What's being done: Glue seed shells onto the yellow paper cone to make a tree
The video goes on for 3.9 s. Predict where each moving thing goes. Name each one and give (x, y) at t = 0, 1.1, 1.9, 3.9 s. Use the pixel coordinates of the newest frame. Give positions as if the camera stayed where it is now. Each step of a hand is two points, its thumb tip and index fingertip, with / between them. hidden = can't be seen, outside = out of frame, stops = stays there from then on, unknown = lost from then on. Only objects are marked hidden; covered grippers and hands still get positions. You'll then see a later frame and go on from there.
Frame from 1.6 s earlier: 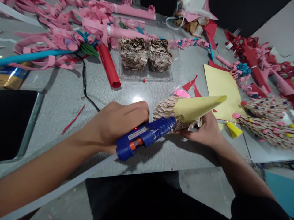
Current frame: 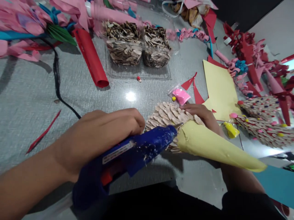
blue hot glue gun: (124, 158) hidden (119, 173) (120, 167)
yellow paper cone partly covered in seed shells: (191, 134) (192, 149) (192, 143) (193, 134)
right hand: (183, 144)/(185, 112) (181, 150)/(183, 122) (181, 148)/(186, 119) (185, 156)/(187, 112)

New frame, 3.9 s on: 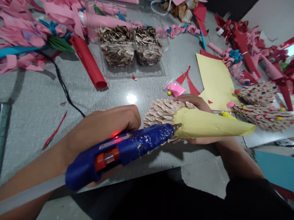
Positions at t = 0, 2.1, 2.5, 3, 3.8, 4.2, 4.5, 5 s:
blue hot glue gun: (120, 151) (124, 138) (109, 121) (88, 97) (76, 86) (77, 85) (74, 83) (97, 103)
yellow paper cone partly covered in seed shells: (187, 122) (177, 110) (171, 111) (167, 112) (161, 110) (161, 109) (161, 109) (166, 90)
left hand: (129, 138)/(128, 142) (125, 135)/(123, 133) unknown
right hand: (182, 144)/(179, 102) (174, 132)/(179, 99) (166, 133)/(177, 97) (178, 130)/(178, 96) (174, 129)/(172, 102) (172, 133)/(172, 102) (171, 135)/(170, 92) (169, 122)/(176, 79)

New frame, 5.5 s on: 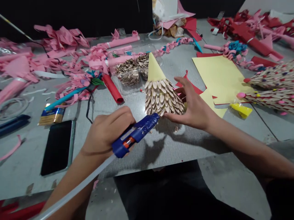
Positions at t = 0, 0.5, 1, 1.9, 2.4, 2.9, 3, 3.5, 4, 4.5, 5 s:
blue hot glue gun: (127, 120) (141, 131) (141, 132) (128, 110) (123, 111) stops
yellow paper cone partly covered in seed shells: (161, 90) (161, 91) (163, 90) (176, 75) (184, 66) (177, 73) (177, 76) (177, 80) (176, 81) (170, 94) (166, 97)
single pale seed shell: hidden hidden hidden (176, 128) (176, 128) (177, 130) (174, 129) (177, 110) (176, 109) (174, 109) (170, 114)

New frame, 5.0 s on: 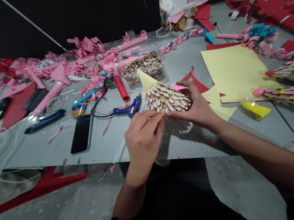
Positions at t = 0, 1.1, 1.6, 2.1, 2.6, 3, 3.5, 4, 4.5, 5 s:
yellow paper cone partly covered in seed shells: (163, 96) (162, 97) (163, 97) (162, 104) (157, 121) (157, 123) (163, 123) (172, 124) (176, 116) (174, 114)
left hand: (162, 116)/(164, 112) (162, 117)/(165, 114) (151, 132)/(149, 124) (136, 129)/(128, 106) (148, 144)/(152, 113) (151, 140)/(152, 116) (178, 135)/(150, 114) (186, 138)/(156, 117) (173, 198)/(167, 198) (131, 88)/(135, 89)
right hand: (165, 118)/(174, 84) (164, 118)/(174, 86) (167, 115)/(175, 85) (187, 111)/(167, 93) (190, 126)/(163, 98) (185, 121)/(166, 92) (176, 145)/(161, 93) (183, 133)/(163, 95) (187, 125)/(169, 88) (184, 123)/(170, 87)

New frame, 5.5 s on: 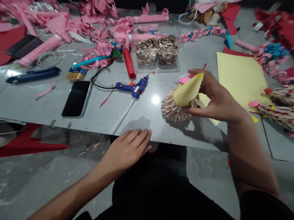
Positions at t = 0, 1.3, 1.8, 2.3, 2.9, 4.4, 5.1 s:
single pale seed shell: hidden hidden hidden hidden (170, 28) (164, 109) (171, 108)
left hand: (147, 143)/(152, 133) (175, 110)/(173, 110) (174, 99)/(168, 102) unknown
right hand: (184, 111)/(185, 72) (176, 114)/(180, 76) (178, 114)/(185, 73) (177, 107)/(188, 73) (179, 110)/(189, 72) (171, 115)/(169, 91) (170, 113)/(169, 94)

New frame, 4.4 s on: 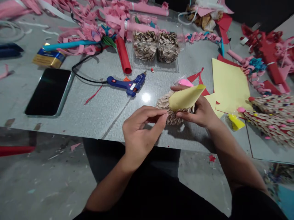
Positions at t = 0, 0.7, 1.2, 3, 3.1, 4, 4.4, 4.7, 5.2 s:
single pale seed shell: (168, 112) (174, 112) (176, 110) hidden hidden hidden hidden hidden hidden
left hand: (166, 115)/(168, 113) (174, 112)/(171, 114) (176, 110)/(172, 116) unknown
right hand: (173, 118)/(171, 92) (173, 117)/(171, 95) (172, 116)/(171, 96) (173, 127)/(175, 82) (176, 125)/(174, 82) (174, 118)/(170, 95) (174, 118)/(170, 93) (173, 118)/(169, 95) (173, 118)/(170, 92)

